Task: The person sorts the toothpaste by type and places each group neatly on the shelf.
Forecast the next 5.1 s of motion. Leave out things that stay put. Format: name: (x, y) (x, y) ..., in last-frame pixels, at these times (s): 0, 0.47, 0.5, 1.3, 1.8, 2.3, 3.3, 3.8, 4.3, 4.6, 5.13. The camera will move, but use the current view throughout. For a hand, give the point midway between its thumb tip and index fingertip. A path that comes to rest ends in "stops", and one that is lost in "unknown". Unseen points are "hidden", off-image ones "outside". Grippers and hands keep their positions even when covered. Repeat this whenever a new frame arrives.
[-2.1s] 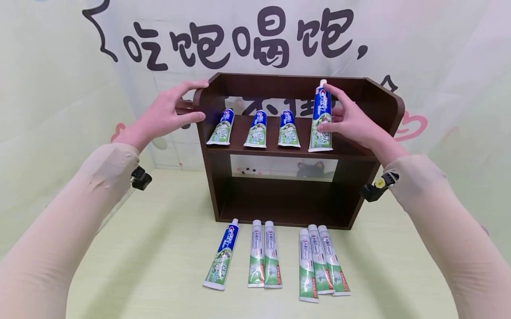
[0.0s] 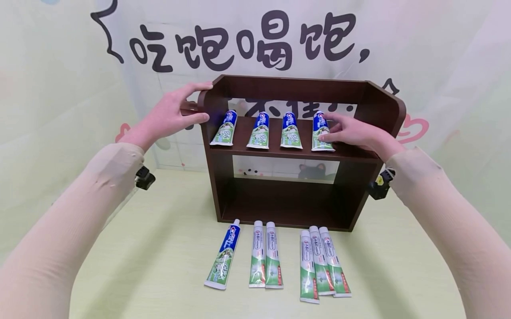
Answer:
right hand: (310, 126) (311, 127) (311, 127) (315, 132) (314, 133) (314, 134) (277, 149) (247, 181) (229, 200) (227, 207) (223, 217)

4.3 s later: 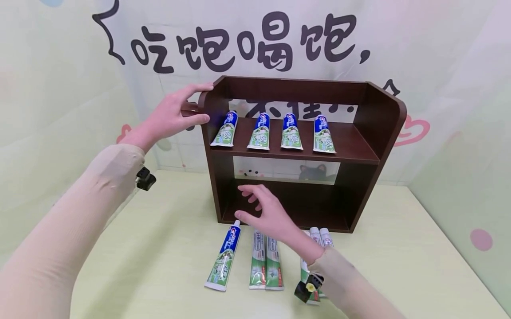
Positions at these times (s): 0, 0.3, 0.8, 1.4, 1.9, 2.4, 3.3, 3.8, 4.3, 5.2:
blue and green toothpaste tube: (225, 257) (225, 257) (225, 257) (225, 257) (224, 257) (224, 256) (223, 256) (224, 255) (226, 248) (246, 225)
right hand: (230, 201) (228, 208) (223, 218) (222, 224) (219, 231) (215, 237) (209, 238) (210, 235) (212, 228) (231, 207)

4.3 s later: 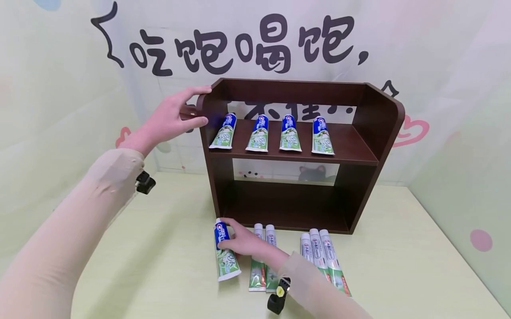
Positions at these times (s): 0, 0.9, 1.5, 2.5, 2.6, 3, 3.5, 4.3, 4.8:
blue and green toothpaste tube: (225, 251) (244, 228) (256, 224) (290, 204) (292, 204) (308, 192) (330, 172) (351, 149) (355, 140)
right hand: (211, 231) (230, 209) (246, 209) (280, 191) (282, 192) (298, 180) (319, 162) (340, 145) (345, 138)

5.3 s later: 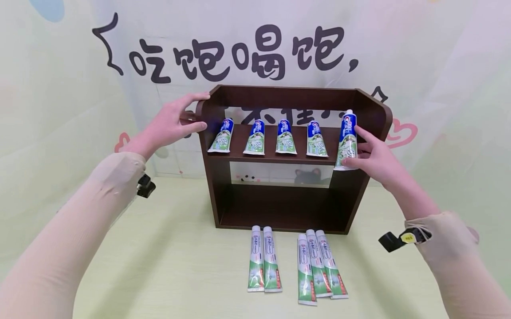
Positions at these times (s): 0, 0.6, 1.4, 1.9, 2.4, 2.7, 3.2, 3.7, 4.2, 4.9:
right hand: (338, 141) (335, 147) (338, 155) (341, 157) (343, 154) (343, 153) (343, 151) (336, 158) (325, 187) (319, 216)

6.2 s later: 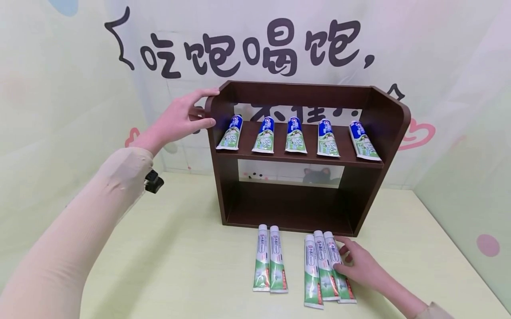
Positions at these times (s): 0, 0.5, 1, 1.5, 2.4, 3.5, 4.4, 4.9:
white and green toothpaste tube: (339, 268) (338, 268) (337, 268) (338, 267) (340, 266) (337, 252) (320, 232) (300, 221)
right hand: (323, 251) (324, 254) (321, 254) (322, 253) (328, 254) (325, 240) (308, 221) (290, 209)

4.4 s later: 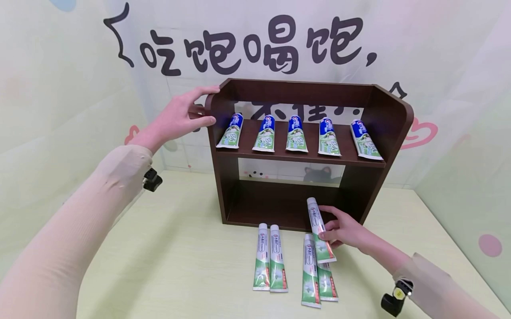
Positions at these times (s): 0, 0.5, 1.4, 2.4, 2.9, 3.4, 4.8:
white and green toothpaste tube: (320, 231) (300, 220) (272, 203) (251, 190) (245, 195) (241, 197) (237, 200)
right hand: (309, 220) (291, 209) (264, 194) (246, 184) (240, 190) (237, 193) (232, 198)

